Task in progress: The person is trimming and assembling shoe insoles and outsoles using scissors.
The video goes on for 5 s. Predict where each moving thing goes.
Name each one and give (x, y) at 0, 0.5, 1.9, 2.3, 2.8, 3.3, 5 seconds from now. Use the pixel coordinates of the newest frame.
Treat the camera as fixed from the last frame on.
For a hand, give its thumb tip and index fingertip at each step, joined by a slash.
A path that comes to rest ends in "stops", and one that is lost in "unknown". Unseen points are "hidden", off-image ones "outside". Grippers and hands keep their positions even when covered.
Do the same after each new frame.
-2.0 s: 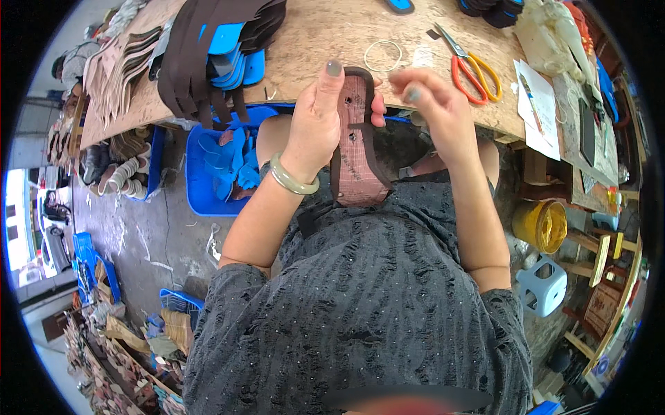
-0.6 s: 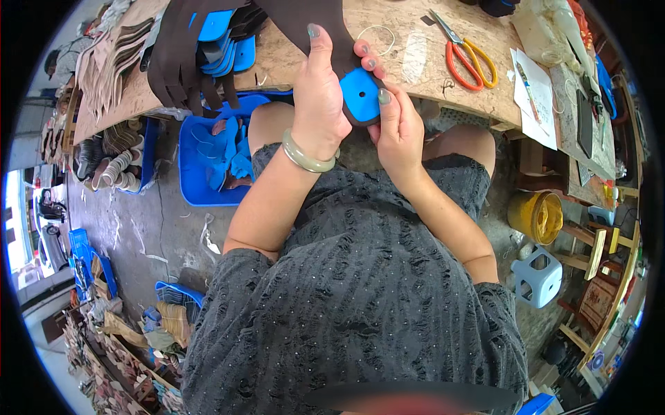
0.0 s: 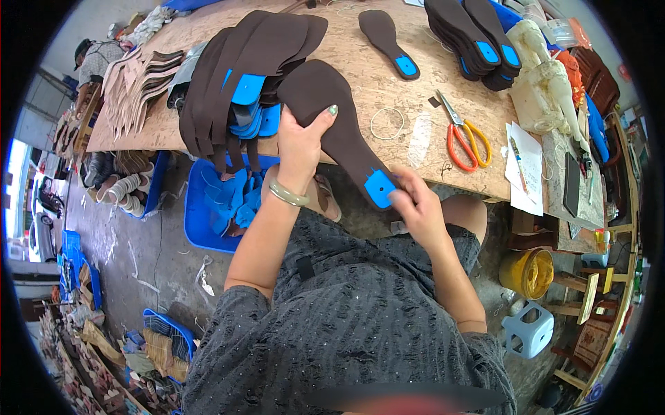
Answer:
brown-covered insole with pink underside and blue heel patch: (341, 130) (371, 158) (392, 180) (395, 181) (403, 176) (379, 173) (381, 26)
left hand: (339, 109)/(324, 91) (369, 118)/(349, 110) (310, 124)/(393, 123) (354, 148)/(411, 166) (384, 167)/(405, 160) (370, 160)/(394, 147) (259, 75)/(247, 56)
right hand: (381, 199)/(393, 167) (371, 139)/(376, 118) (385, 215)/(381, 191) (403, 212)/(385, 189) (393, 205)/(398, 183) (381, 212)/(373, 190) (381, 44)/(392, 33)

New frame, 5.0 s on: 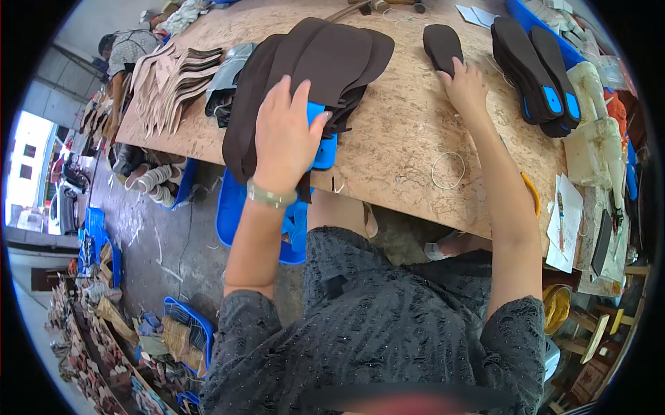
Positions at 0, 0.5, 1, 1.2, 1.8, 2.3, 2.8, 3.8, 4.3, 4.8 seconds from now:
brown-covered insole with pink underside and blue heel patch: (445, 52) (469, 106) (469, 106) (469, 106) (469, 106) (469, 106) (469, 106) (469, 106) (469, 106) hidden
brown-covered insole with pink underside and blue heel patch: (327, 71) (330, 70) (380, 87) (419, 136) (434, 200) (432, 214) (476, 237) (509, 233) (492, 256) (469, 273)
left hand: (318, 109)/(305, 85) (339, 75)/(310, 56) (387, 97)/(372, 93) (394, 136)/(392, 113) (446, 220)/(449, 205) (425, 220)/(433, 208) (466, 241)/(475, 229) (465, 248)/(472, 222) (447, 224)/(452, 207) (473, 247)/(470, 234)
right hand: (443, 72)/(455, 60) (363, 98)/(356, 73) (373, 130)/(373, 89) (432, 132)/(423, 111) (461, 210)/(467, 191) (504, 251)/(496, 219) (480, 239)/(477, 204) (490, 229)/(499, 198) (522, 241)/(498, 205) (496, 230)/(463, 223)

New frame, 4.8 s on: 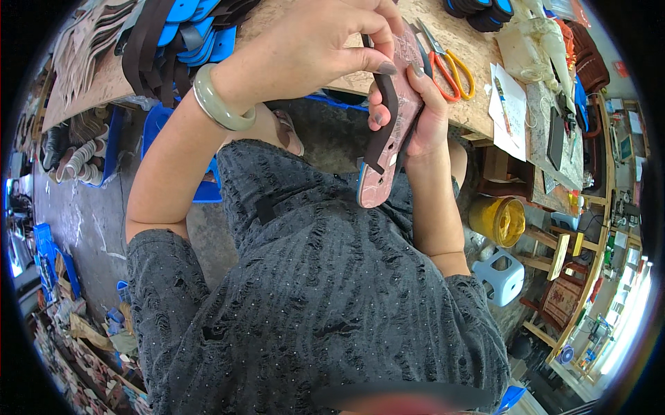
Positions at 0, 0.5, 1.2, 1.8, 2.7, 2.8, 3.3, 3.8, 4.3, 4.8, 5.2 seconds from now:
brown-covered insole with pink underside and blue heel patch: (397, 109) (392, 64) (307, 71) (308, 66) (277, 71) (278, 70) (272, 73) (269, 80) (332, 108) (319, 121) (323, 136)
left hand: (390, 65)/(383, 51) (372, 68)/(386, 82) (298, 39)/(348, 51) (286, 31)/(351, 41) (222, 72)/(324, 34) (214, 72)/(321, 30) (190, 88)/(309, 28) (242, 105)/(334, 50) (340, 111)/(350, 74) (367, 126)/(355, 114) (371, 129)/(367, 122)
right hand: (422, 70)/(378, 66) (404, 38)/(384, 24) (383, 131)/(345, 114) (394, 133)/(377, 101) (370, 126)/(357, 116) (371, 126)/(358, 117) (365, 127)/(353, 120) (354, 123)/(345, 116) (361, 103)/(355, 85) (404, 74)/(396, 61) (421, 85)/(421, 73)

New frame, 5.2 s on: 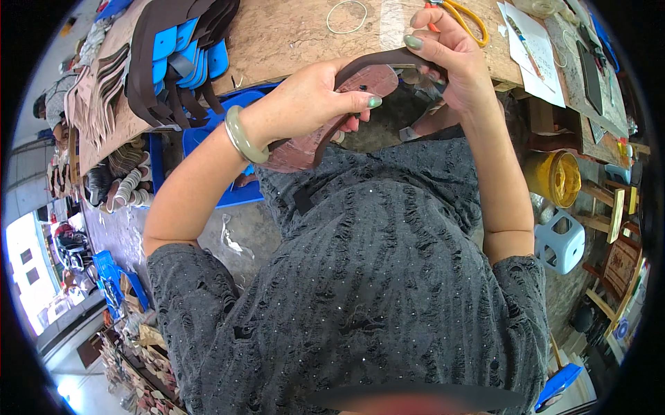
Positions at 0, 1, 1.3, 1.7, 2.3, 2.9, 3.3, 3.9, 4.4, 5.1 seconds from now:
brown-covered insole with pink underside and blue heel patch: (327, 119) (347, 105) (340, 100) (339, 105) (334, 105) (319, 80) (307, 70) (296, 94) (331, 140) (302, 117)
scissors with orange and yellow handles: (453, 12) (453, 12) (453, 12) (453, 12) (453, 12) (442, 12) (452, 16) (397, 150) (383, 169) (472, 14)
left hand: (374, 100)/(373, 94) (346, 55)/(369, 53) (325, 46)/(353, 38) (316, 49)/(358, 47) (338, 61)/(345, 52) (311, 45)/(309, 31) (301, 55)/(285, 31) (320, 92)/(291, 80) (356, 139)/(332, 134) (286, 101)/(289, 83)
right hand: (415, 40)/(412, 27) (388, 38)/(373, 29) (370, 56)/(359, 44) (364, 71)/(354, 61) (367, 62)/(352, 57) (449, 24)/outside (467, 39)/(468, 13) (414, 233)/(386, 122) (376, 231)/(375, 152) (468, 15)/(472, 6)

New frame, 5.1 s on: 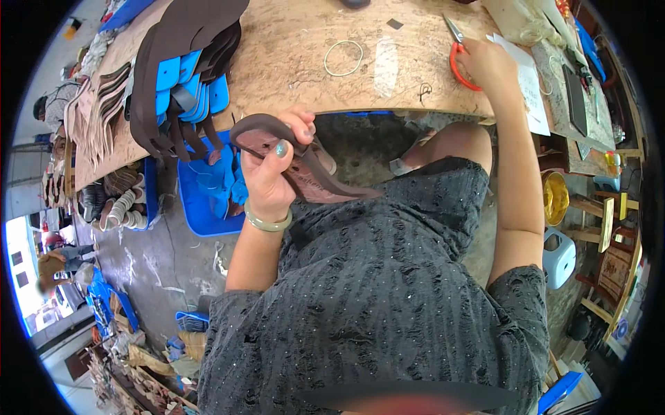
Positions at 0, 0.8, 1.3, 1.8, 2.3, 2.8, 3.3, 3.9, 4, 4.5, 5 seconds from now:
brown-covered insole with pink underside and blue heel patch: (301, 166) (292, 157) (307, 159) (311, 157) (299, 156) (301, 160) (312, 166) (314, 161) (313, 159) (310, 156) (302, 151)
left hand: (287, 151)/(289, 132) (254, 112)/(267, 108) (273, 108)/(285, 103) (280, 106)/(299, 103) (284, 115)/(282, 108) (267, 131)/(281, 118) (287, 132)/(300, 123) (285, 122)/(303, 104) (281, 121)/(293, 96) (282, 136)/(310, 104) (290, 131)/(304, 106)
right hand: (456, 50)/(460, 40) (399, 97)/(391, 91) (399, 66)/(401, 60) (337, 143)/(340, 128) (310, 138)/(313, 127) (320, 141)/(316, 145) (316, 143)/(314, 132) (355, 109)/(348, 112) (358, 139)/(354, 148) (337, 136)/(325, 126) (325, 130)/(313, 122)

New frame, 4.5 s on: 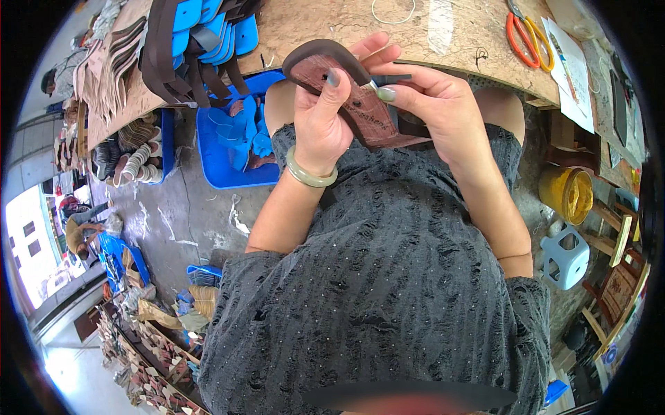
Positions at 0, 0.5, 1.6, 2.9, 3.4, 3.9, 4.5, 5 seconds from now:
brown-covered insole with pink underside and blue heel patch: (359, 104) (349, 97) (332, 95) (353, 102) (370, 112) (385, 114) (313, 34) (326, 39)
left hand: (329, 75)/(363, 44) (340, 70)/(358, 44) (285, 46)/(317, 34) (323, 34)/(359, 30) (395, 77)/(399, 70) (402, 79)/(423, 72) (266, 1)/outside (281, 12)/outside
right hand: (391, 85)/(377, 73) (379, 76)/(364, 66) (362, 94)/(359, 73) (365, 107)/(358, 120) (395, 11)/(370, 15) (370, 53)/(353, 54) (418, 87)/(412, 54) (376, 88)/(360, 85)

